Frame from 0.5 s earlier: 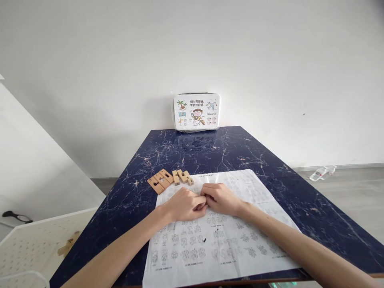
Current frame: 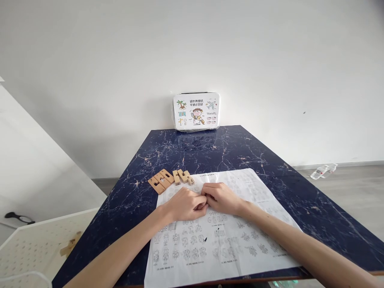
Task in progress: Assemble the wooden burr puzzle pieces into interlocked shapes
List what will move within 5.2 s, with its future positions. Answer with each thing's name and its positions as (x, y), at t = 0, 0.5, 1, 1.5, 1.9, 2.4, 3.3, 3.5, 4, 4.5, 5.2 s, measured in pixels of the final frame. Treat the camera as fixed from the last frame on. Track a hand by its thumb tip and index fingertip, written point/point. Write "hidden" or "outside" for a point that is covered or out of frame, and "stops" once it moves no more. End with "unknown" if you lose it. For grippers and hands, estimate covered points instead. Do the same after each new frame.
flat brown notched wooden slat: (156, 186) (156, 186) (156, 186) (159, 187) (159, 186) (157, 186) (179, 208) (186, 215) (185, 206) (184, 204) (183, 201)
flat brown notched wooden slat: (162, 181) (162, 181) (162, 181) (164, 182) (162, 183) (160, 182) (177, 209) (190, 209) (191, 205) stops
flat brown slotted wooden slat: (167, 177) (167, 177) (167, 177) (168, 177) (167, 179) (162, 176) (183, 201) (197, 204) (202, 203) (201, 202) (199, 197)
left hand: (204, 204)/(197, 211) (204, 205)/(196, 211) (197, 199)/(191, 204) (171, 187)/(167, 172) (172, 185)/(170, 176) (169, 183)/(158, 170) (187, 213)/(181, 187) (202, 217)/(197, 188) (192, 223)/(191, 186) (189, 218)/(187, 188) (185, 196)/(187, 190)
right hand: (208, 195)/(206, 201) (209, 195)/(205, 202) (208, 196)/(205, 203) (209, 196)/(205, 203) (209, 196)/(205, 204) (209, 196)/(205, 203) (208, 195)/(204, 203) (208, 195)/(205, 202) (204, 193)/(200, 192) (203, 220)/(192, 189) (198, 216)/(193, 183)

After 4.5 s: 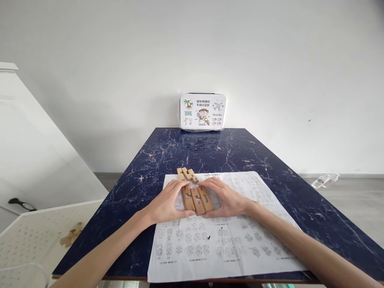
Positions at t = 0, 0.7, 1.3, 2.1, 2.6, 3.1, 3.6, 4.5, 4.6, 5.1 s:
flat brown notched wooden slat: (188, 200) (188, 197) (190, 186) (190, 188) (189, 187) (190, 188) (191, 187) (192, 189) (194, 190) (195, 192)
flat brown slotted wooden slat: (206, 199) (204, 194) (205, 189) (204, 191) (202, 189) (203, 190) (203, 190) (202, 191) stops
left hand: (193, 215)/(192, 185) (190, 192)/(191, 187) (187, 184)/(190, 183) (188, 184)/(191, 191) (187, 183)/(191, 189) (188, 185)/(189, 192) (188, 184)/(190, 191) (189, 185)/(189, 196) stops
right hand: (206, 218)/(197, 186) (202, 213)/(199, 180) (202, 209)/(201, 177) (204, 208)/(201, 176) (200, 207)/(202, 177) (204, 210)/(202, 178) (202, 208)/(203, 175) (201, 209)/(201, 175) stops

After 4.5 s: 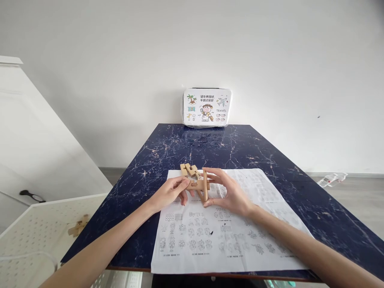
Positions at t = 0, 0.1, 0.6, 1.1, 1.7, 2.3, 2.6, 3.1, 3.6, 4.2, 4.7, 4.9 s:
flat brown notched wooden slat: (196, 184) (197, 186) (198, 187) (206, 188) (203, 187) (194, 176) (186, 177) (189, 185) (188, 185) (191, 192) (193, 197) (194, 200)
flat brown notched wooden slat: (201, 195) (201, 195) (201, 195) (201, 195) (201, 195) (201, 195) (200, 193) (204, 191) (204, 173) (205, 177) (202, 189) (201, 194)
flat brown slotted wooden slat: (205, 186) (206, 188) (203, 189) (201, 189) (204, 189) (196, 176) (192, 180) (188, 183) (187, 183) (189, 188) (192, 187) (191, 182)
left hand: (192, 181)/(192, 191) (193, 181)/(193, 191) (194, 182)/(193, 191) (198, 185)/(200, 194) (197, 184)/(198, 194) (188, 173)/(191, 183) (186, 172)/(185, 182) (183, 170)/(185, 181) (183, 170)/(187, 181) (189, 174)/(193, 184) (191, 177)/(193, 189) (192, 179)/(195, 192)
right hand: (204, 204)/(204, 170) (203, 204)/(203, 172) (203, 207)/(203, 169) (201, 206)/(199, 173) (205, 206)/(201, 173) (205, 193)/(204, 174) (202, 202)/(210, 196) (206, 194)/(215, 198) (217, 171)/(214, 178) (216, 175)/(210, 175) (211, 188)/(206, 185) (209, 192)/(203, 188)

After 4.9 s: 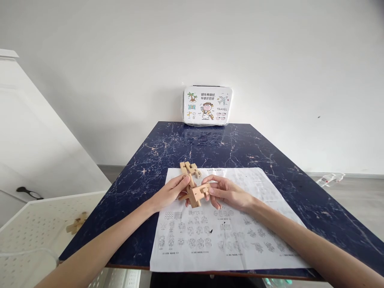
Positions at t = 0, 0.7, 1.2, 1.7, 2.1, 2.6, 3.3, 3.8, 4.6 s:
flat brown notched wooden slat: (194, 198) (195, 206) (196, 206) (197, 203) (197, 203) (198, 205) (201, 203) (201, 199) (201, 204)
flat brown notched wooden slat: (201, 192) (195, 199) (197, 197) (196, 193) (196, 193) (196, 193) (199, 194) (196, 200) (196, 203)
flat brown slotted wooden slat: (190, 181) (191, 186) (190, 188) (190, 185) (189, 183) (191, 185) (194, 187) (194, 190) (193, 193)
left hand: (192, 177)/(194, 191) (195, 183)/(201, 187) (198, 201)/(203, 184) (197, 203)/(202, 187) (200, 208)/(198, 176) (199, 204)/(201, 184) (194, 180)/(194, 191) (194, 182)/(196, 188) (195, 184)/(195, 191)
right hand: (208, 191)/(203, 186) (203, 198)/(204, 195) (204, 196)/(203, 193) (205, 194)/(203, 190) (205, 191)/(203, 188) (205, 192)/(205, 190) (208, 186)/(204, 185) (206, 193)/(202, 192) (206, 199)/(202, 201)

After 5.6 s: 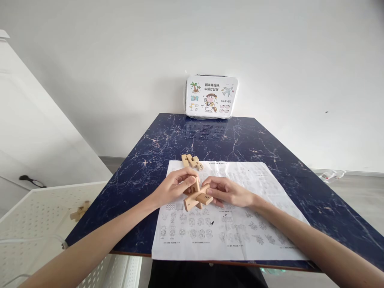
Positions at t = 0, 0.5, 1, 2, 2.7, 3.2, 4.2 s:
flat brown notched wooden slat: (203, 198) (204, 189) (198, 190) (205, 175) (243, 156) (245, 154) (249, 151)
flat brown notched wooden slat: (197, 197) (197, 189) (195, 186) (207, 171) (244, 153) (252, 150) (252, 150)
flat brown slotted wooden slat: (196, 187) (198, 183) (195, 178) (210, 172) (244, 152) (246, 152) (249, 152)
left hand: (198, 179)/(199, 185) (197, 176)/(204, 167) (203, 197)/(205, 163) (200, 193)/(201, 160) (195, 188)/(201, 177) (195, 186)/(200, 179) (187, 172)/(186, 158)
right hand: (207, 192)/(203, 194) (208, 182)/(204, 188) (205, 182)/(203, 187) (217, 164)/(216, 169) (253, 150)/(253, 152) (236, 156)/(235, 156) (216, 176)/(213, 178)

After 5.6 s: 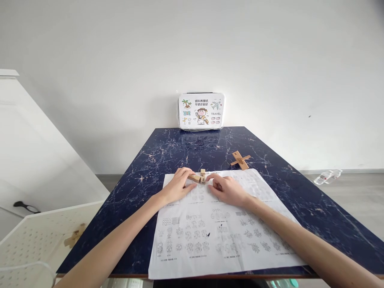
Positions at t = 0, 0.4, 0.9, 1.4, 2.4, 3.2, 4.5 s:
pale notched wooden block: (192, 178) (189, 182) (185, 187) (185, 186) (192, 178) (191, 172) (181, 165)
pale notched wooden block: (196, 178) (198, 191) (197, 187) stops
left hand: (198, 184)/(198, 177) (205, 202)/(203, 190) (195, 208)/(198, 178) (192, 199)/(191, 179) (196, 191)/(193, 170) (194, 179)/(193, 167) (175, 158)/(191, 162)
right hand: (211, 186)/(206, 183) (210, 190)/(203, 183) (209, 190)/(202, 178) (209, 188)/(203, 181) (207, 189)/(206, 185) (206, 190)/(204, 178) (209, 184)/(209, 167)

